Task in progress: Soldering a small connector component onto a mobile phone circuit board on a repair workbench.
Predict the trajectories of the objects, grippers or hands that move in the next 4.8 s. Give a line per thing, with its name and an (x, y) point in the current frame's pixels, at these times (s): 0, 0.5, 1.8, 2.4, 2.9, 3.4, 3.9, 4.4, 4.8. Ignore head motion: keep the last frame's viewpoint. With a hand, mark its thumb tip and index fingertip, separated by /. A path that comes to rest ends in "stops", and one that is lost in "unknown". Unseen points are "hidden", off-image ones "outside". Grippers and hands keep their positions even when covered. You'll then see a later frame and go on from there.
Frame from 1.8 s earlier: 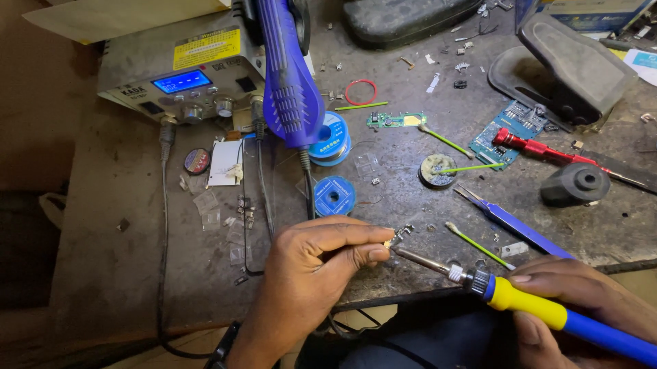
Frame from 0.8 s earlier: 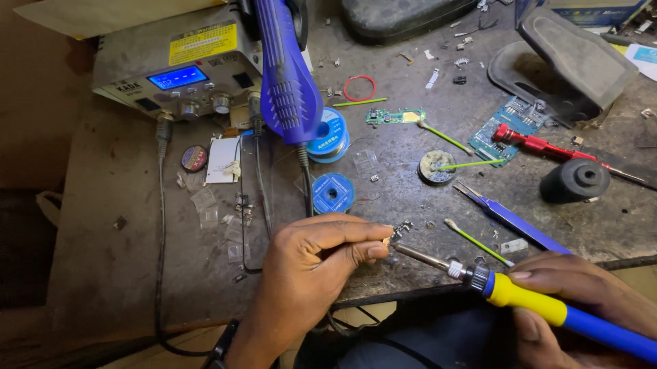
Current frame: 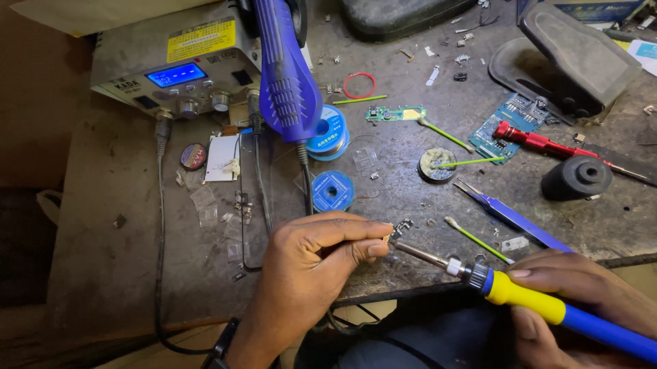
blue and yellow soldering iron: (517, 295) (518, 296) (516, 294) (517, 296) (518, 297) (517, 297) (519, 298) (529, 295) (586, 300)
tiny metal connector: (386, 239) (387, 239) (386, 238) (386, 240) (386, 240) (386, 240) (387, 240) (386, 239) (357, 234)
left hand: (379, 245)/(386, 228) (380, 246)/(385, 229) (380, 246)/(385, 229) (380, 247)/(385, 230) (380, 247)/(385, 230) (380, 247)/(385, 230) (380, 247)/(385, 230) (380, 246)/(384, 228) (356, 241)/(358, 223)
right hand: (514, 300)/(526, 267) (513, 300)/(526, 269) (514, 302)/(526, 267) (511, 301)/(524, 268) (513, 304)/(526, 271) (511, 301)/(527, 269) (515, 303)/(528, 271) (528, 304)/(542, 271) (584, 312)/(600, 291)

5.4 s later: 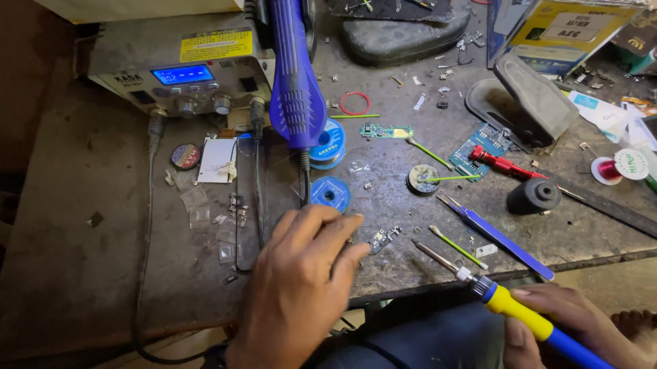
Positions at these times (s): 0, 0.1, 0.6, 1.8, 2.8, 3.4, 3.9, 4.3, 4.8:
blue and yellow soldering iron: (510, 306) (510, 305) (504, 306) (486, 295) (486, 294) (488, 293) (487, 290) (506, 309) (582, 313)
small dark circuit board: (383, 239) (383, 239) (382, 233) (381, 229) (382, 227) (383, 228) (384, 226) (385, 232) (403, 238)
left hand: (365, 250)/(360, 222) (379, 253)/(369, 227) (382, 244)/(372, 227) (384, 235)/(375, 214) (387, 235)/(376, 214) (387, 235)/(376, 214) (387, 234)/(378, 214) (387, 239)/(378, 219) (356, 250)/(353, 232)
right hand: (514, 309)/(536, 289) (513, 306)/(535, 288) (509, 314)/(529, 289) (487, 301)/(502, 277) (487, 297)/(501, 273) (491, 298)/(504, 273) (494, 299)/(504, 272) (517, 332)/(518, 295) (633, 343)/(621, 324)

